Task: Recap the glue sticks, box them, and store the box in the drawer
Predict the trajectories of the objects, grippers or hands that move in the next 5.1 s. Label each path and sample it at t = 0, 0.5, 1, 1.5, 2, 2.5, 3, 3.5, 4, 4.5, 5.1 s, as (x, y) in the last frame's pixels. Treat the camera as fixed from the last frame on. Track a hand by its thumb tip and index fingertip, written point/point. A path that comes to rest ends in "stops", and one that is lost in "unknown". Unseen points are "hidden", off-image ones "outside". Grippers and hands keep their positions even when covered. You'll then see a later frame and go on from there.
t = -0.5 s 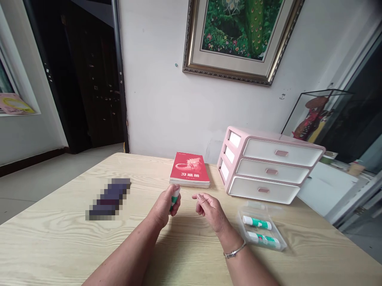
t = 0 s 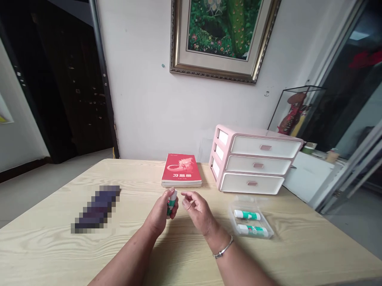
green and white glue stick: (171, 203) (209, 208) (260, 208) (215, 223) (201, 240) (199, 235) (203, 236) (201, 233) stops
green and white glue stick: (248, 215) (248, 215) (248, 215) (206, 232) (203, 233) (203, 233) (203, 232) (201, 225) stops
green and white glue stick: (252, 230) (252, 230) (252, 230) (210, 240) (202, 244) (194, 248) (205, 250) (202, 243) stops
clear plastic box: (251, 221) (251, 221) (251, 221) (207, 235) (200, 234) (201, 234) (203, 239) (201, 236) stops
left hand: (173, 188)/(175, 204) (191, 205)/(195, 205) (211, 234)/(211, 219) (199, 219)/(199, 224) (193, 216)/(191, 221) (192, 218)/(192, 215) (196, 254)/(192, 226) (189, 260)/(197, 239) (189, 254)/(198, 236) (194, 262)/(200, 238) (192, 254)/(198, 235)
right hand: (183, 200)/(181, 194) (209, 211)/(208, 199) (262, 211)/(257, 208) (218, 231)/(214, 221) (207, 251)/(202, 242) (208, 256)/(193, 250) (232, 251)/(230, 220) (225, 257)/(211, 236) (223, 252)/(209, 235) (219, 250)/(210, 238) (217, 250)/(209, 239)

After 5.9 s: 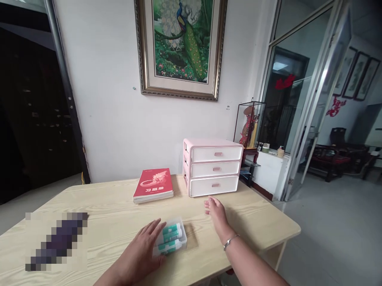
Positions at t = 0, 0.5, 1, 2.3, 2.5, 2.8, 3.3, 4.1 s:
clear plastic box: (170, 238) (170, 238) (172, 235) (214, 194) (212, 192) hidden hidden hidden
white drawer with pink handle: (215, 186) (215, 186) (219, 194) (225, 204) (225, 202) (220, 195) (214, 185) (212, 184)
right hand: (209, 197)/(207, 199) (213, 179)/(212, 186) (218, 191)/(218, 195) (225, 201)/(223, 205) (225, 198)/(223, 203) (218, 190)/(218, 195) (213, 182)/(213, 182) (152, 177)/(156, 154)

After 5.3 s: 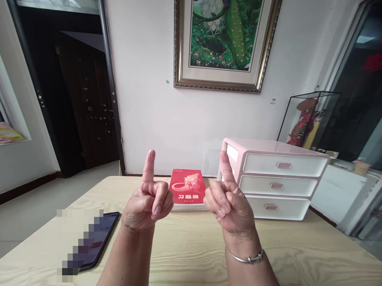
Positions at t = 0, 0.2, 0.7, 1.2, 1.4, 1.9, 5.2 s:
left hand: (162, 203)/(152, 152) (163, 202)/(152, 152) (164, 201)/(153, 151) (164, 202)/(155, 152) (169, 190)/(164, 157) (183, 219)/(183, 216) (197, 250)/(203, 251)
right hand: (224, 193)/(221, 153) (222, 192)/(220, 154) (222, 192)/(219, 154) (220, 191)/(217, 155) (207, 185)/(206, 162) (216, 211)/(217, 207) (267, 230)/(260, 207)

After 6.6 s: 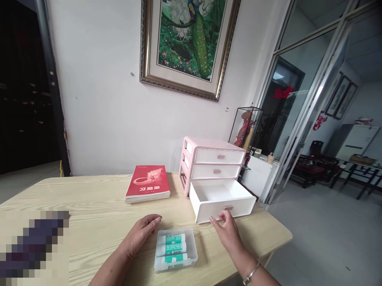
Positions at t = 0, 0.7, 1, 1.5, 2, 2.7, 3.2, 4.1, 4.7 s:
green and white glue stick: (173, 249) (173, 249) (173, 249) (176, 249) (175, 248) hidden hidden (179, 250) (181, 250)
green and white glue stick: (174, 259) (174, 259) (174, 259) (178, 260) (175, 258) hidden hidden (182, 259) (184, 259)
white drawer with pink handle: (227, 209) (214, 189) stops
left hand: (160, 217)/(162, 220) (162, 218)/(162, 227) (163, 219)/(163, 225) (170, 262)/(172, 230) (170, 269)/(175, 241) (177, 265)/(176, 239) (175, 263)/(175, 238) (170, 275)/(174, 236) (166, 274)/(174, 240)
right hand: (212, 217)/(217, 216) (207, 193)/(210, 191) (207, 196)/(208, 194) (198, 256)/(196, 240) (195, 262)/(187, 247) (186, 252)/(179, 240) (190, 247)/(183, 235) (172, 262)/(173, 271) (176, 257)/(171, 270)

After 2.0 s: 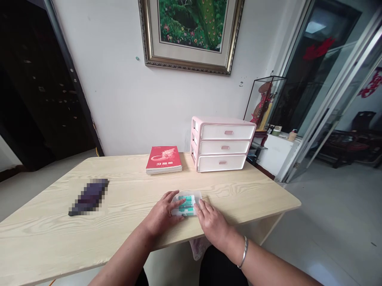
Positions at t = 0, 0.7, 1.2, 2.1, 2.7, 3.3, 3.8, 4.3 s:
left hand: (182, 217)/(186, 200) (187, 215)/(186, 199) (186, 213)/(185, 198) (182, 221)/(184, 196) (180, 220)/(185, 199) (179, 195)/(180, 189) (178, 189)/(173, 185) (176, 209)/(182, 207)
right hand: (202, 215)/(195, 204) (195, 209)/(190, 201) (198, 205)/(192, 197) (183, 213)/(185, 218) (186, 209)/(183, 217) (203, 213)/(197, 209) (196, 208)/(192, 206) (193, 206)/(191, 197)

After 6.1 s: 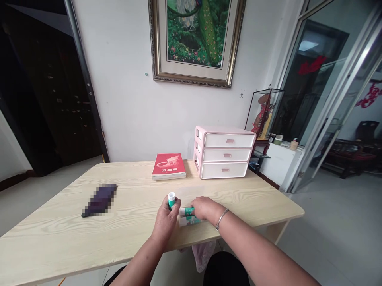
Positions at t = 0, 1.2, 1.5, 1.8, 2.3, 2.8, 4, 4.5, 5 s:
green and white glue stick: (188, 211) (171, 224) (173, 225) (172, 220) (154, 203) hidden hidden hidden hidden
green and white glue stick: (172, 203) (170, 212) (170, 211) (166, 208) (150, 192) hidden hidden hidden hidden
green and white glue stick: (189, 221) (190, 214) (189, 203) (179, 211) (159, 199) hidden hidden hidden hidden
clear plastic box: (190, 214) (190, 214) (194, 215) (199, 207) (212, 202) (221, 195) stops
left hand: (181, 200)/(178, 205) (178, 219)/(176, 212) (180, 212)/(177, 211) (180, 207)/(176, 206) (161, 195)/(156, 194) (170, 195)/(174, 189) (160, 191)/(163, 184) (171, 190)/(174, 185) (175, 194)/(176, 190)
right hand: (193, 214)/(191, 213) (191, 225)/(192, 214) (188, 206)/(189, 205) (179, 216)/(176, 206) (210, 209)/(202, 207) (210, 202)/(201, 193) (173, 191)/(170, 186) (172, 181)/(171, 182) (175, 180)/(176, 188)

